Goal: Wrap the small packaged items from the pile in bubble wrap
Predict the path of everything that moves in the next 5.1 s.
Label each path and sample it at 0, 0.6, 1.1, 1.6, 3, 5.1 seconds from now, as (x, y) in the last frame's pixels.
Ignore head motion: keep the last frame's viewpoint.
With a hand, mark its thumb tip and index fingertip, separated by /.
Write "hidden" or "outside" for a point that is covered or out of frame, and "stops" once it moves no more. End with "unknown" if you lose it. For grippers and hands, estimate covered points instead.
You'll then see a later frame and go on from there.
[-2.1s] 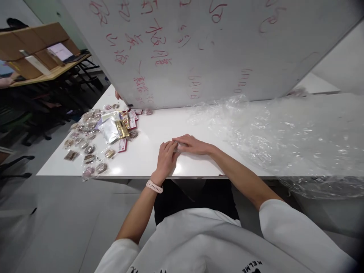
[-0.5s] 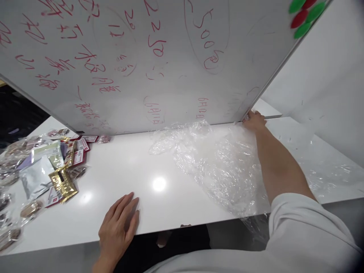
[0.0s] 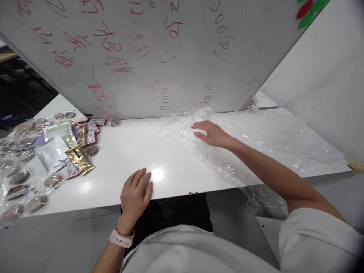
silver foil pouches: (53, 152) (53, 152) (53, 152) (53, 152) (53, 152) (28, 146)
clear plastic wrap sheet: (185, 130) (161, 145) (170, 141) (142, 179) (157, 174) (148, 176)
left hand: (149, 183)/(151, 173) (129, 176)/(118, 166) (147, 133)/(147, 130) (130, 263)/(141, 238) (156, 156)/(152, 142) (92, 144)/(75, 131)
right hand: (194, 134)/(190, 129) (146, 192)/(141, 191) (187, 153)/(187, 148) (192, 149)/(191, 144) (172, 141)/(173, 138) (154, 159)/(152, 152)

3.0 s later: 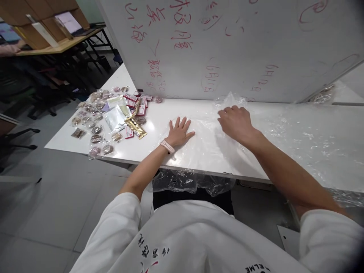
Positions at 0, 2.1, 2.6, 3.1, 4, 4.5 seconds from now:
silver foil pouches: (114, 118) (113, 100) (144, 123) (206, 147) (198, 153) (198, 153)
clear plastic wrap sheet: (193, 148) (187, 147) (191, 147) (197, 148) (200, 148) (202, 144)
left hand: (195, 132)/(191, 120) (150, 109)/(139, 96) (174, 128)/(160, 108) (214, 160)/(216, 128) (166, 180)/(176, 178) (157, 147)/(167, 144)
right hand: (216, 119)/(215, 118) (193, 134)/(190, 129) (193, 134)/(189, 129) (204, 122)/(198, 121) (225, 189)/(218, 178) (243, 156)/(229, 158)

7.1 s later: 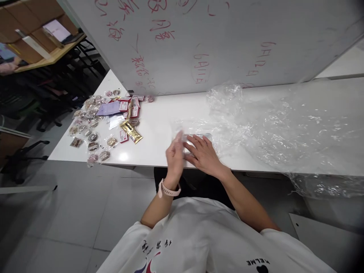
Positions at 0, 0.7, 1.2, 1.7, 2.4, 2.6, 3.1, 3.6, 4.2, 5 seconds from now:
silver foil pouches: (195, 149) (193, 148) (192, 149) (191, 171) (190, 148) (193, 146) outside (353, 59) (333, 74) (333, 74)
clear plastic wrap sheet: (193, 141) (199, 144) (192, 142) (190, 162) (190, 147) (193, 146) outside (353, 59) (333, 74) (333, 74)
clear plastic wrap sheet: hidden (244, 119) (244, 119) (244, 119) (244, 119) (244, 119) (244, 119) (244, 119) (244, 122) (215, 107)
left hand: (181, 140)/(182, 131) (211, 156)/(201, 138) (195, 164)/(197, 147) (186, 178)/(191, 164) (182, 142)/(181, 132) (187, 140)/(189, 139) (177, 148)/(172, 136) (176, 147)/(175, 138) (175, 149)/(175, 141) (162, 137)/(177, 139)
right hand: (186, 155)/(182, 143) (224, 146)/(225, 148) (193, 170)/(190, 145) (207, 174)/(191, 165) (197, 142)/(193, 133) (197, 147)/(190, 136) (359, 64)/(348, 65) unknown

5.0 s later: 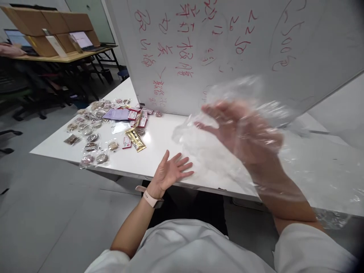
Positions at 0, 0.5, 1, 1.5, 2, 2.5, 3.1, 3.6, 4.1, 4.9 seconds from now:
purple flat packets: (117, 114) (117, 114) (117, 114) (117, 114) (117, 114) (119, 115) (118, 114) (119, 107) (203, 163) (203, 163)
clear plastic wrap sheet: (233, 133) (246, 107) (196, 162) (187, 157) (198, 162) (197, 165) (197, 166) (195, 168) (197, 163) (202, 160)
left hand: (171, 149)/(183, 154) (158, 108)/(171, 104) (150, 155)/(153, 148) (147, 164)/(142, 150) (169, 151)/(170, 145) (132, 122)/(128, 104) (122, 115)/(122, 101) (121, 113)/(120, 103) (216, 175)/(215, 155) (186, 189)/(188, 197)

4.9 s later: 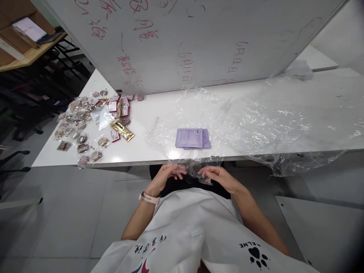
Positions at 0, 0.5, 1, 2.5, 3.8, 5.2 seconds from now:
purple flat packets: (192, 138) (191, 133) (189, 133) (192, 134) (184, 126) (188, 126)
clear plastic wrap sheet: (192, 135) (191, 127) (189, 125) (192, 126) (183, 122) (188, 122)
left hand: (179, 166)/(184, 172) (171, 130)/(176, 125) (178, 134)/(168, 130) (180, 133)/(181, 122) (156, 131)/(161, 129) (191, 134)/(186, 118)
right hand: (206, 174)/(201, 176) (208, 126)/(202, 117) (198, 125)/(197, 129) (205, 127)/(203, 120) (200, 125)/(187, 119) (182, 133)/(181, 121)

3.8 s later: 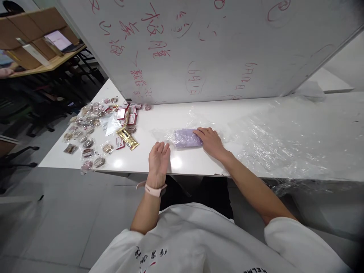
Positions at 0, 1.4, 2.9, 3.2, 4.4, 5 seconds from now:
purple flat packets: (189, 138) (193, 139) hidden (323, 74) (318, 80) (318, 80)
clear plastic wrap sheet: (188, 135) (193, 135) hidden (323, 74) (318, 80) (318, 80)
clear plastic wrap sheet: (273, 144) (273, 144) (273, 144) (273, 144) (259, 151) (189, 151)
left hand: (160, 142)/(165, 140) (196, 147)/(191, 131) (190, 116)/(190, 117) (190, 116)/(189, 117) (247, 143)/(240, 143) (138, 140)/(136, 137)
right hand: (205, 138)/(192, 131) (186, 146)/(186, 134) unknown

